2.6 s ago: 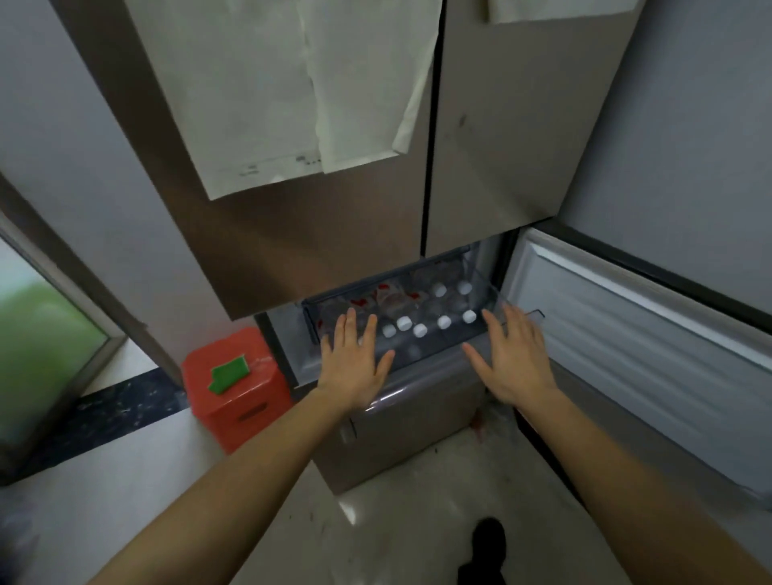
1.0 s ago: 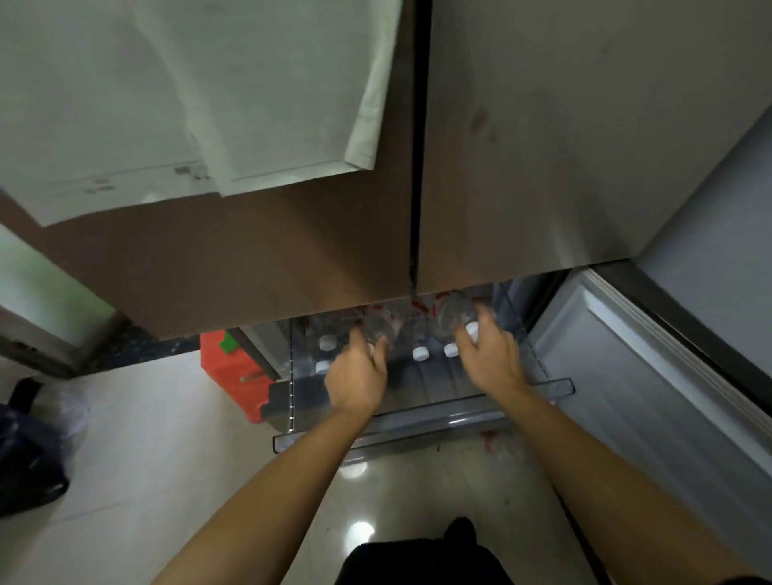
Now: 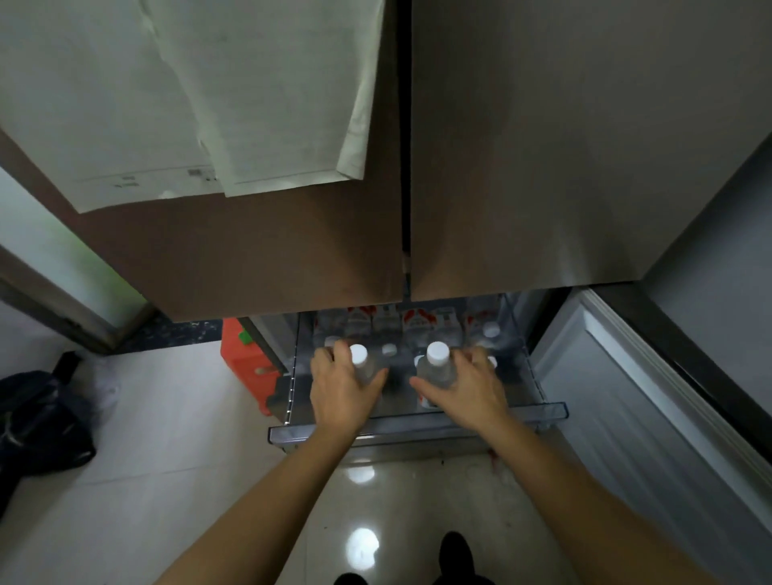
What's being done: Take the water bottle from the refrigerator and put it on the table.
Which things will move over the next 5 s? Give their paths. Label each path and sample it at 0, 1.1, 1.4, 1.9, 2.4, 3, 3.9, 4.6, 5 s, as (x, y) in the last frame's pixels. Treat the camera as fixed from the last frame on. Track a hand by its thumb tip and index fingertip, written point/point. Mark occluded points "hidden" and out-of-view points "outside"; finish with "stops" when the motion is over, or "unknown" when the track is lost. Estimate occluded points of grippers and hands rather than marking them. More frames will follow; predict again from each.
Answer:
clear water bottle with white cap: (362, 369) outside hidden hidden hidden hidden hidden hidden hidden
clear water bottle with white cap: (434, 373) outside outside hidden hidden hidden hidden hidden hidden
left hand: (387, 373)/(350, 349) outside unknown
right hand: (412, 380)/(444, 354) outside outside unknown

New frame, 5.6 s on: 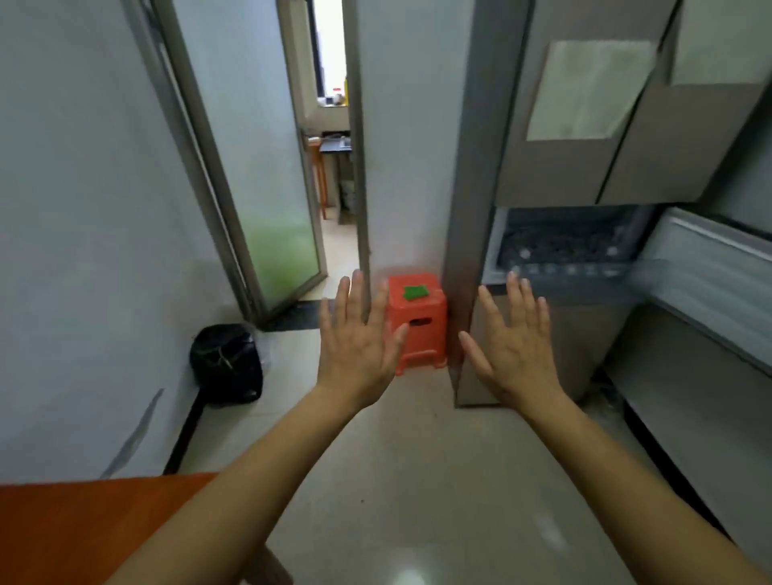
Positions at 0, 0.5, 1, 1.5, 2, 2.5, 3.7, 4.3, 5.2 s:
clear water bottle with white cap: hidden hidden (531, 244) (531, 244) (531, 244) (540, 247) (567, 243) (551, 209) (340, 393)
clear water bottle with white cap: hidden hidden (591, 252) (591, 252) (591, 252) (584, 253) (605, 247) (571, 215) (373, 318)
left hand: (402, 325)/(381, 286) (613, 337)/(595, 297) (583, 265)/(567, 240) (573, 249)/(560, 236) (550, 255)/(536, 247) (553, 265)/(547, 271) (577, 254)/(554, 244) (551, 223)/(528, 212) (329, 399)/(261, 418)
right hand: (467, 334)/(488, 291) (699, 349)/(734, 314) (624, 280)/(646, 257) (613, 248)/(620, 246) (576, 266)/(570, 263) (579, 271)/(575, 275) (593, 258)/(607, 243) (557, 240)/(559, 210) (342, 366)/(310, 328)

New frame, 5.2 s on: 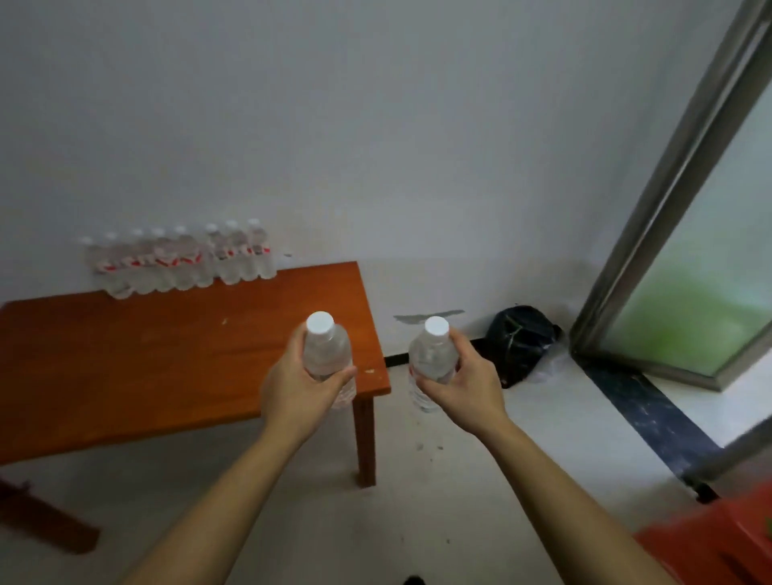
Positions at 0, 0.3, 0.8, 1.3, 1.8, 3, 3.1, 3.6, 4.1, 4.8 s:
clear water bottle with white cap: (328, 358) (255, 303) (195, 253) (116, 254) (80, 263) (21, 214) hidden hidden hidden hidden
clear water bottle with white cap: (432, 362) (327, 295) (247, 238) (165, 248) (106, 256) (44, 215) hidden hidden hidden hidden
left hand: (358, 370)/(318, 322) (282, 316)/(243, 285) (216, 265)/(183, 245) (138, 268)/(123, 252) (97, 270)/(84, 258) (210, 174)/(212, 145) (250, 187)/(256, 150) (601, 566)/(675, 491) unknown
right hand: (412, 376)/(435, 327) (319, 320)/(334, 280) (245, 260)/(252, 234) (175, 271)/(179, 251) (112, 269)/(118, 248) (243, 190)/(267, 161) (281, 210)/(312, 176) outside unknown

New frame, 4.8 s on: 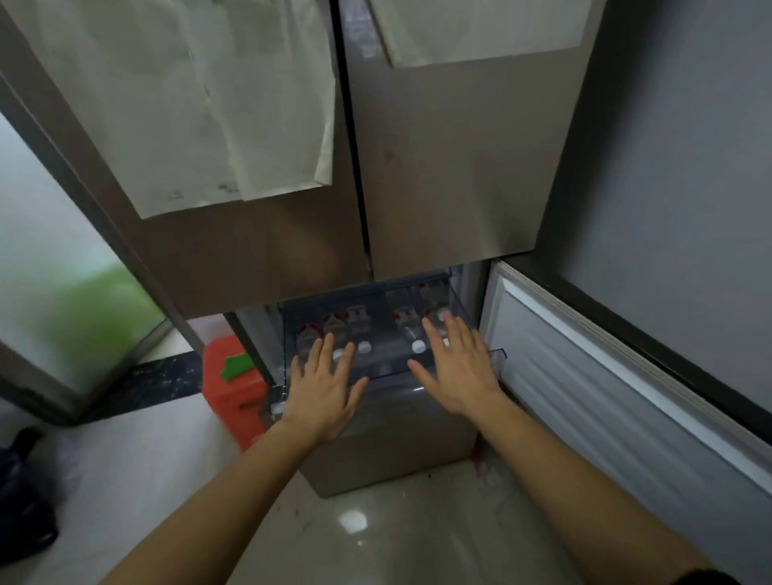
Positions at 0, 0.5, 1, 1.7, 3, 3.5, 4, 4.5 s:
clear water bottle with white cap: (361, 328) (361, 328) (362, 341) (363, 337) (227, 403) hidden hidden hidden
clear water bottle with white cap: (409, 324) (409, 324) (412, 339) (415, 328) (329, 345) outside hidden hidden
left hand: (365, 374)/(349, 337) (366, 352)/(356, 340) (376, 349)/(369, 339) (360, 331)/(355, 333) (268, 399)/(203, 379) outside unknown
right hand: (412, 357)/(429, 313) (399, 353)/(405, 333) (396, 358)/(404, 342) (400, 328)/(402, 323) (313, 368)/(324, 315) outside unknown

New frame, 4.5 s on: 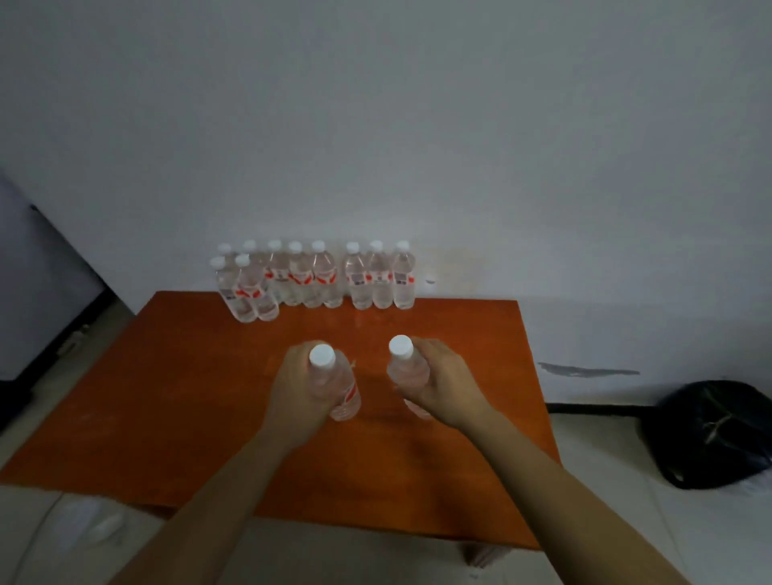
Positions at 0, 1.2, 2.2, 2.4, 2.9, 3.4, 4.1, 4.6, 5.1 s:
clear water bottle with white cap: (334, 381) (271, 275) (265, 254) hidden hidden hidden hidden hidden hidden
clear water bottle with white cap: (410, 375) (287, 270) hidden hidden hidden hidden hidden hidden hidden
left hand: (350, 374)/(338, 356) (271, 280)/(271, 255) (427, 214)/(418, 163) (600, 281)/(604, 213) outside unknown
right hand: (395, 389)/(405, 339) (290, 286)/(300, 262) (479, 251)/(530, 209) (681, 372)/outside unknown

